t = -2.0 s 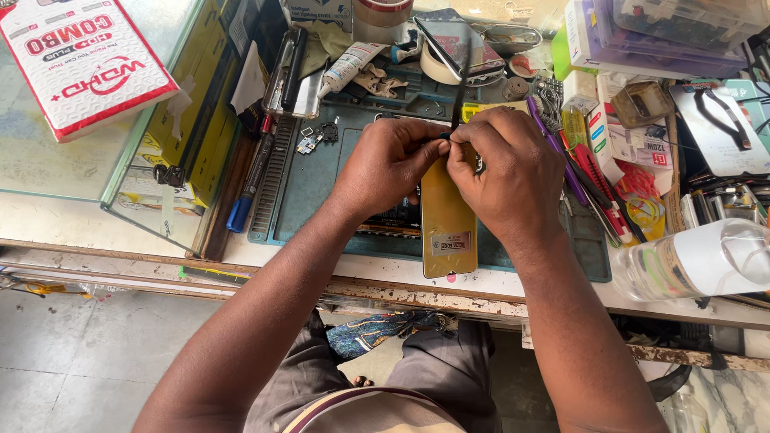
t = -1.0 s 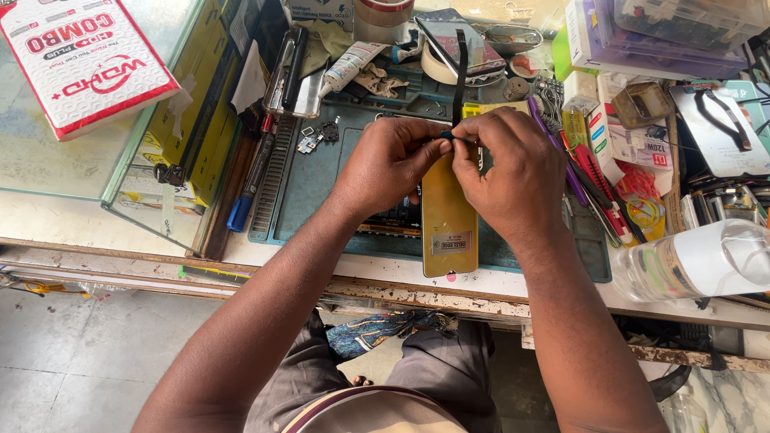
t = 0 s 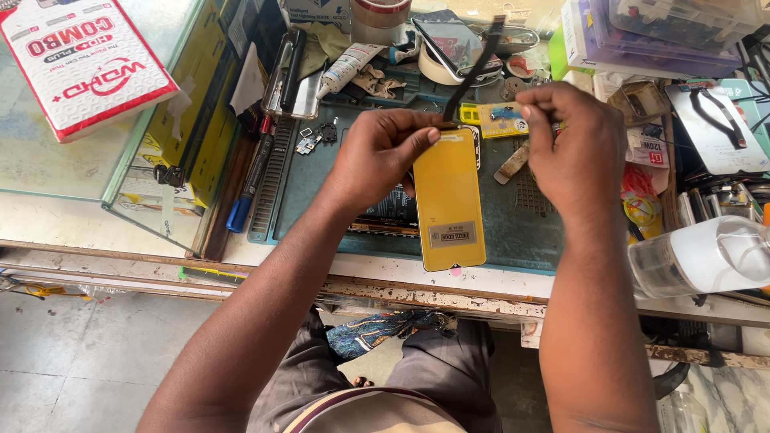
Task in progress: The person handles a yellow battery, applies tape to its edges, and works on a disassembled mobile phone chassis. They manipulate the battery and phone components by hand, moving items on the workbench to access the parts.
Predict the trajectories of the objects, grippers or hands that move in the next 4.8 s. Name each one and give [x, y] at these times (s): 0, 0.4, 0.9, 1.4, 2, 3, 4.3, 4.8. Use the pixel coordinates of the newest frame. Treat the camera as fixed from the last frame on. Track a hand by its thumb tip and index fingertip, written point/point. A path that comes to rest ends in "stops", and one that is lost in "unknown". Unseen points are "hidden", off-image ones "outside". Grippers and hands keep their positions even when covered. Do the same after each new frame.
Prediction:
yellow-backed phone screen with flex cable: [449, 198] [440, 181] [439, 180] [441, 166] [446, 178] [447, 184] [455, 191] [459, 186]
small blue adhesive backing strip: [504, 114] [501, 173] [509, 165] hidden hidden hidden hidden hidden
left hand: [437, 133]/[445, 124] [416, 112]/[425, 105] [412, 111]/[419, 101] [412, 103]/[417, 90] [406, 106]/[416, 138] [412, 124]/[416, 142] [432, 144]/[432, 146] [426, 130]/[427, 149]
right hand: [525, 104]/[522, 99] [522, 164]/[512, 156] [526, 139]/[527, 129] [451, 165]/[439, 163] [462, 178]/[448, 167] [463, 184]/[449, 173] [438, 170]/[442, 164] [447, 161]/[451, 158]

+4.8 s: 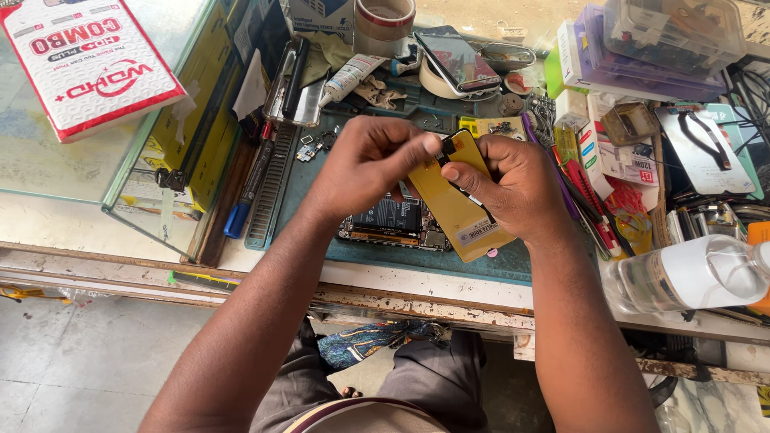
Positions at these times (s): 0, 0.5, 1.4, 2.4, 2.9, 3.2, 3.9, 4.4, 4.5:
yellow-backed phone screen with flex cable: [462, 197] [464, 196] [463, 193] [451, 178] [507, 143] [511, 140] [533, 118] [454, 201] [432, 219]
red and white COMBO packet: [91, 60] [91, 60] [91, 60] [91, 60] [91, 60] [91, 60] [241, 98] [399, 228] [387, 230]
left hand: [433, 142]/[432, 160] [441, 155]/[437, 165] [441, 153]/[447, 154] [423, 131]/[430, 134] [433, 160]/[433, 142] [263, 147]/[173, 14] [157, 133]/[143, 90] [343, 196]/[359, 177] [341, 198]/[357, 178]
right hand: [451, 173]/[455, 170] [452, 174]/[454, 170] [460, 166]/[455, 156] [460, 168]/[453, 154] [520, 128]/[516, 110] [529, 121]/[523, 108] [555, 104]/[550, 90] [457, 185]/[441, 162] [432, 207]/[412, 181]

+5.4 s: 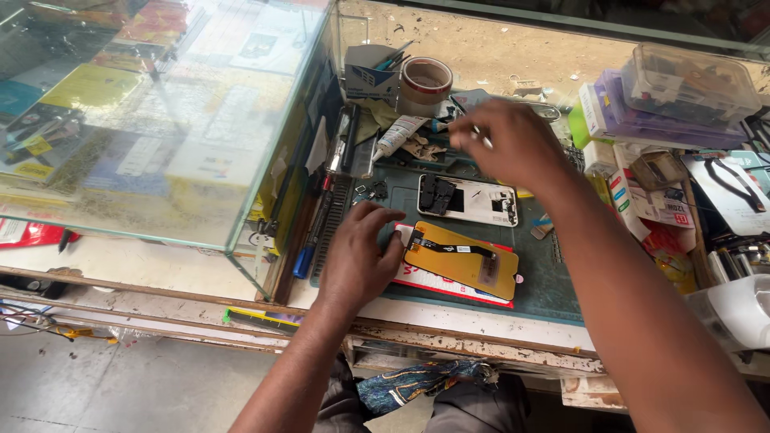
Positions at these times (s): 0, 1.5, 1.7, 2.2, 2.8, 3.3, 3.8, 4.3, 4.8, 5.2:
thin red tape roll: [426, 75] [461, 372] [440, 404] [448, 405] [447, 405] [445, 402] [429, 411] [433, 422] stops
left hand: [396, 234]/[400, 216] [439, 417]/[436, 400] outside/[427, 422] [430, 432]/[440, 422] outside/[436, 423] [428, 406]/[430, 377] outside/[437, 360] outside/[454, 376] stops
right hand: [459, 145]/[461, 132] [495, 380]/[485, 360] [466, 423]/[459, 395] [488, 411]/[481, 387] [476, 412]/[467, 389] [461, 424]/[466, 398] outside/[467, 421] outside stops

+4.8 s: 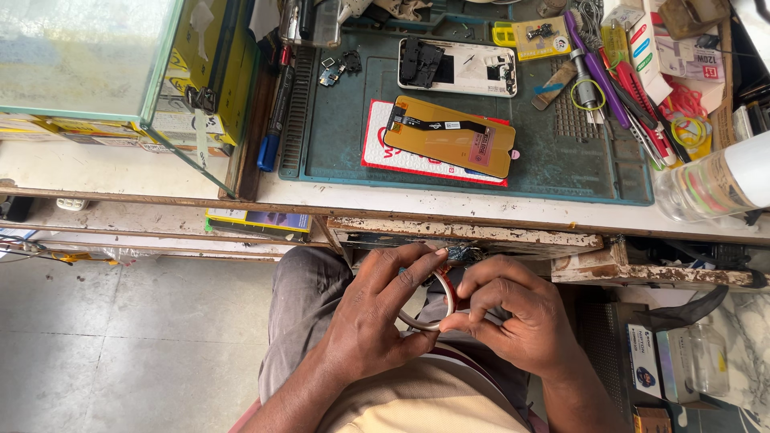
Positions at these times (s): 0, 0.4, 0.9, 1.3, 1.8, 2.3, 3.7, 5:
thin red tape roll: [421, 298] [422, 300] [421, 299] [419, 300] [421, 303] [421, 304] [427, 305] [382, 287]
left hand: [427, 339]/[440, 251] [428, 343]/[444, 254] [427, 341]/[441, 253] [423, 345]/[444, 254] [421, 347]/[445, 256] [423, 348]/[447, 256] [436, 354]/[430, 295] [422, 322]/[412, 287]
right hand: [444, 332]/[476, 318] [445, 335]/[475, 318] [447, 333]/[480, 317] [445, 329]/[471, 316] [448, 323]/[473, 315] [449, 325]/[469, 316] [457, 310]/[475, 301] [485, 341]/[499, 335]

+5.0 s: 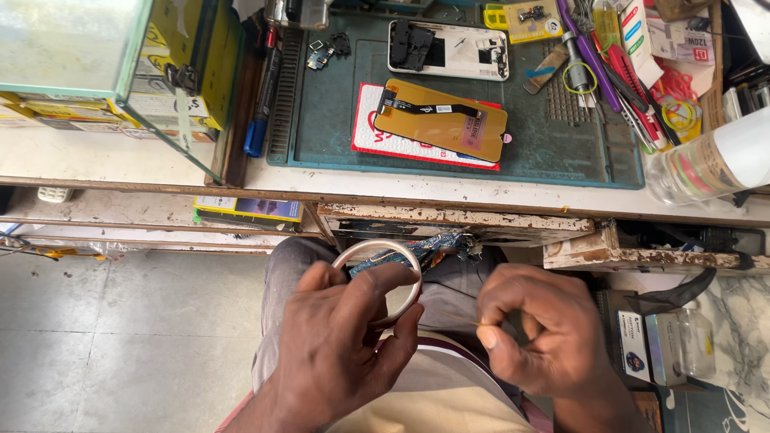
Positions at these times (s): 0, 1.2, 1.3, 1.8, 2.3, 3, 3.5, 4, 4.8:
thin red tape roll: [377, 281] [399, 397] [368, 329] [384, 308] [381, 297] [395, 293] [420, 301] [401, 294] [207, 129]
left hand: [417, 315]/[407, 281] [373, 431]/[369, 430] outside [416, 338]/[412, 328] [411, 321]/[410, 309] [432, 309]/[425, 299] [426, 329]/[421, 268] [425, 342]/[408, 335] [364, 317]/[357, 302]
right hand: [482, 333]/[496, 326] [625, 344]/[644, 343] [627, 337]/[646, 332] [585, 225]/[595, 225] [579, 211]/[609, 201] [445, 321]/[460, 288] [478, 303]/[486, 299] [535, 337]/[551, 333] [594, 370]/[624, 361]

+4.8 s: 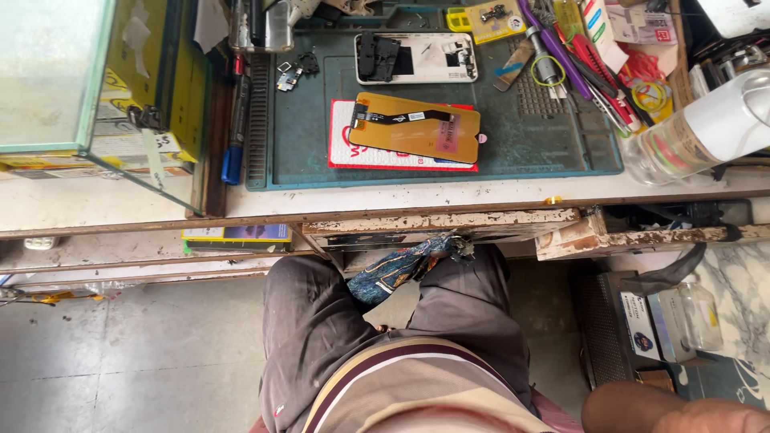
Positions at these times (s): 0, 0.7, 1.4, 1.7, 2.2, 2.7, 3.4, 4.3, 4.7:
yellow-backed phone screen with flex cable: [414, 127] [414, 127] [410, 117] [414, 115] [464, 216] [502, 311] [513, 375] stops
thin red tape roll: [181, 160] outside [17, 21] [17, 21] [17, 21] hidden hidden hidden hidden
small piece of amber tape: hidden [511, 220] [530, 211] [537, 207] [547, 202] [587, 290] [573, 330] [543, 356] [560, 371]
left hand: [347, 326]/[340, 312] outside [373, 252]/[369, 237] [402, 209]/[395, 180] [438, 229]/[446, 219] [496, 302]/[500, 298] [519, 343]/[498, 339] [515, 350]/[519, 351] [538, 389]/[543, 385]
right hand: [558, 353]/[585, 341] [506, 253]/[537, 244] [442, 165]/[475, 50] [440, 164]/[471, 54] [479, 275]/[555, 204] [558, 328]/[586, 292] [568, 344]/[583, 326] [559, 366]/[565, 359] [604, 386]/[569, 358]

